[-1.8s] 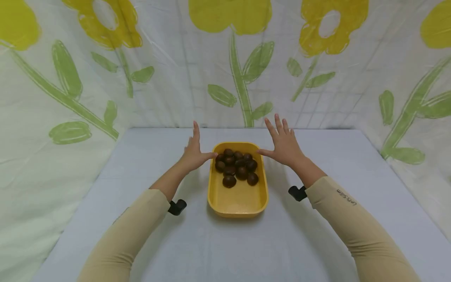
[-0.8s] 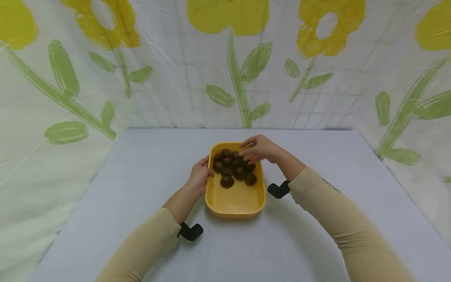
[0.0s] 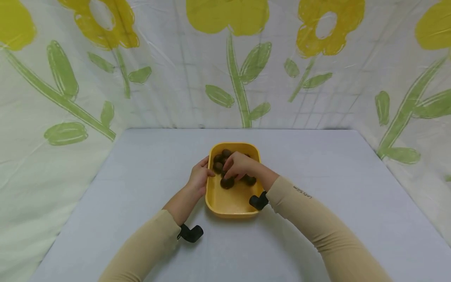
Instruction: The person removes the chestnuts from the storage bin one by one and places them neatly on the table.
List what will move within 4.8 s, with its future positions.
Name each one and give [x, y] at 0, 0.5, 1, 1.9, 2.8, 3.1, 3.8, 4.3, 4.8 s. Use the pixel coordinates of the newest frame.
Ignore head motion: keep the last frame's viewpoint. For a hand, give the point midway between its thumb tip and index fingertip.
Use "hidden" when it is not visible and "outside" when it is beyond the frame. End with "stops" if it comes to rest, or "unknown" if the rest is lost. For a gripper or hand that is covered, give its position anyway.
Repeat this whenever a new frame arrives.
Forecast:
brown chestnut: [227, 183] [225, 185] [224, 185] [223, 168] [266, 151] [271, 155] [265, 159] stops
right hand: [221, 175] [220, 182] [219, 186] [220, 174] [262, 151] [267, 154] [262, 158] [262, 154] [253, 143]

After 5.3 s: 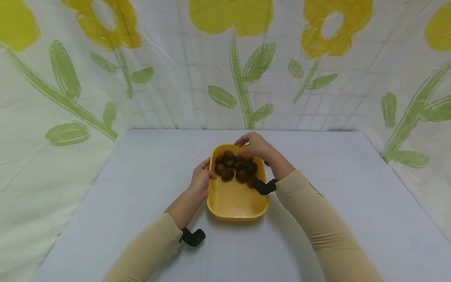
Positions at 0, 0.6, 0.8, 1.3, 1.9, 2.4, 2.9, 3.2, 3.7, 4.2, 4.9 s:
brown chestnut: [227, 174] [227, 174] [225, 177] [225, 176] [225, 174] [230, 168] [254, 153] [266, 150] [287, 155] [291, 161] [292, 162]
right hand: [233, 150] [222, 172] [220, 175] [217, 180] [219, 179] [224, 167] [248, 154] [261, 150] [282, 155] [286, 161] [288, 162]

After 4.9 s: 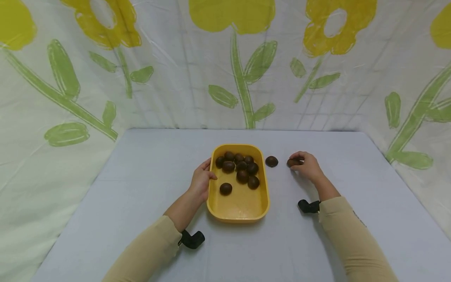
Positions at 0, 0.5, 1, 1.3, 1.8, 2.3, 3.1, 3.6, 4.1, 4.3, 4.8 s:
brown chestnut: [225, 189] [225, 189] [225, 189] [225, 189] [225, 189] [225, 189] [225, 189] [223, 187] [223, 178] [229, 172] [253, 162]
right hand: [289, 163] [290, 165] [290, 165] [287, 162] [269, 151] [242, 156] [219, 181] [218, 190] [219, 183] [223, 177] [245, 166]

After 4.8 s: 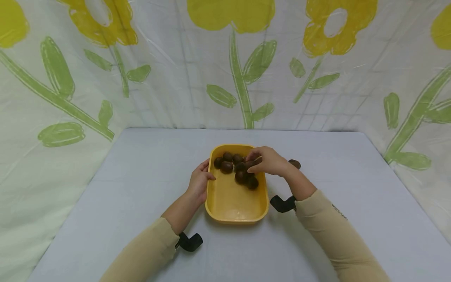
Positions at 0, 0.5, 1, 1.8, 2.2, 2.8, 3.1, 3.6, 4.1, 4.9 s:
brown chestnut: [252, 163] [271, 161] [293, 164] [314, 165] stops
right hand: [244, 167] [266, 161] [290, 161] [310, 163] [311, 163] [310, 162] [309, 156] [284, 147] [249, 147] [223, 161]

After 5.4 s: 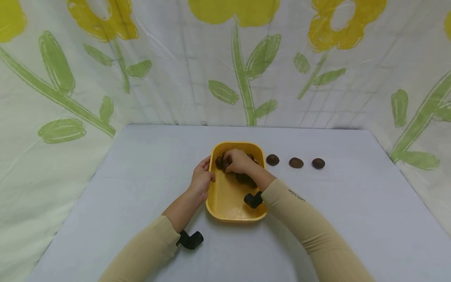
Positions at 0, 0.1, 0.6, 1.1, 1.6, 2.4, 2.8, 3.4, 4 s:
brown chestnut: [228, 164] [228, 164] [229, 162] [232, 158] [256, 150] [306, 149] [330, 154] [341, 162] [342, 164]
right hand: [222, 166] [222, 166] [221, 168] [225, 163] [252, 148] [304, 146] [327, 151] [338, 160] [340, 161]

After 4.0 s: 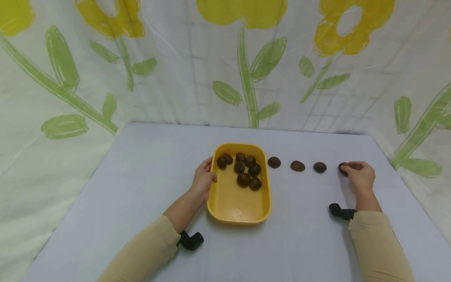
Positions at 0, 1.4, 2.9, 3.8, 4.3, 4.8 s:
right hand: [342, 166] [344, 166] [313, 150] [235, 150] [217, 161] [216, 165]

